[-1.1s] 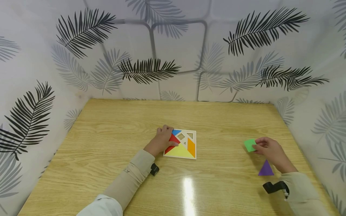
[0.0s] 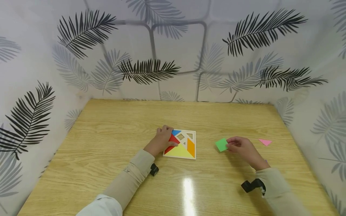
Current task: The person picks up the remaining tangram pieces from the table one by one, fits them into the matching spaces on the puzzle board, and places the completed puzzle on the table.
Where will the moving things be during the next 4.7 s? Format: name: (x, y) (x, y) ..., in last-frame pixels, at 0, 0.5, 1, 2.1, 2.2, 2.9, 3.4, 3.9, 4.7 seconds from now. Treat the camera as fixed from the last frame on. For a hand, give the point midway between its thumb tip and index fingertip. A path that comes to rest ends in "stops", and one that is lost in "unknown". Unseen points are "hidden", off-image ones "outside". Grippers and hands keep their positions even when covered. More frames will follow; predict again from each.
green square tangram piece: (222, 145) (208, 145) (197, 142) (183, 138) (183, 138) (180, 136) stops
right hand: (223, 140) (210, 141) (199, 138) (185, 134) (185, 134) (183, 131) (183, 133) stops

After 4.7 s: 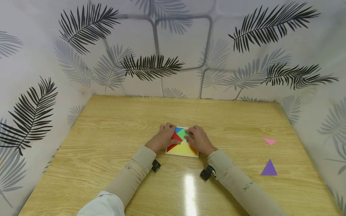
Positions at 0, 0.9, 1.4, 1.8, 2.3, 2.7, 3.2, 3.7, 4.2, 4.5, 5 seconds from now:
small pink triangle tangram piece: (270, 141) (270, 141) (270, 141) (270, 141) (271, 141) (271, 141) (270, 142) (271, 143) (268, 145) (265, 145) (260, 141)
right hand: (184, 133) (185, 132) (192, 129) (219, 128) (250, 133) (263, 138) (262, 140) (260, 141) (259, 143) (257, 144) (254, 139)

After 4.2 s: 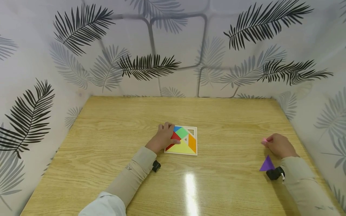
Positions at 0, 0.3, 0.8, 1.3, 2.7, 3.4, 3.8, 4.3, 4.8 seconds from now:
small pink triangle tangram piece: (265, 142) (262, 142) (257, 138) (236, 137) (199, 138) (189, 138) (186, 139) stops
right hand: (257, 140) (255, 141) (251, 136) (234, 134) (199, 133) (189, 134) stops

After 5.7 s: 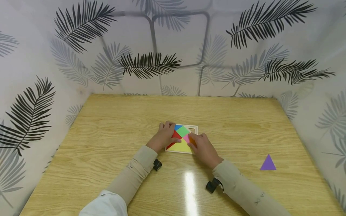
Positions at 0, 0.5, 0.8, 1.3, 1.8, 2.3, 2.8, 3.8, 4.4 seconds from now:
purple triangle tangram piece: (268, 164) (268, 164) (268, 164) (268, 164) (268, 164) (268, 163) (268, 163) (263, 158) (245, 150)
right hand: (188, 137) (188, 139) (188, 140) (188, 144) (207, 142) (239, 146) (261, 156) (256, 154) (240, 144)

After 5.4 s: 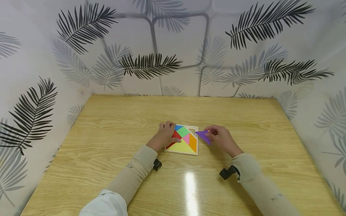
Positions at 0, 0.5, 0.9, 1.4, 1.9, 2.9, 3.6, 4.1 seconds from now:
purple triangle tangram piece: (205, 136) (196, 133) (193, 131) stops
left hand: (179, 130) (179, 130) (179, 130) (179, 130) (179, 130) (179, 130) (179, 133) (177, 140)
right hand: (204, 130) (196, 128) (193, 127) (192, 126) (193, 127) (191, 131) (188, 133) (185, 138)

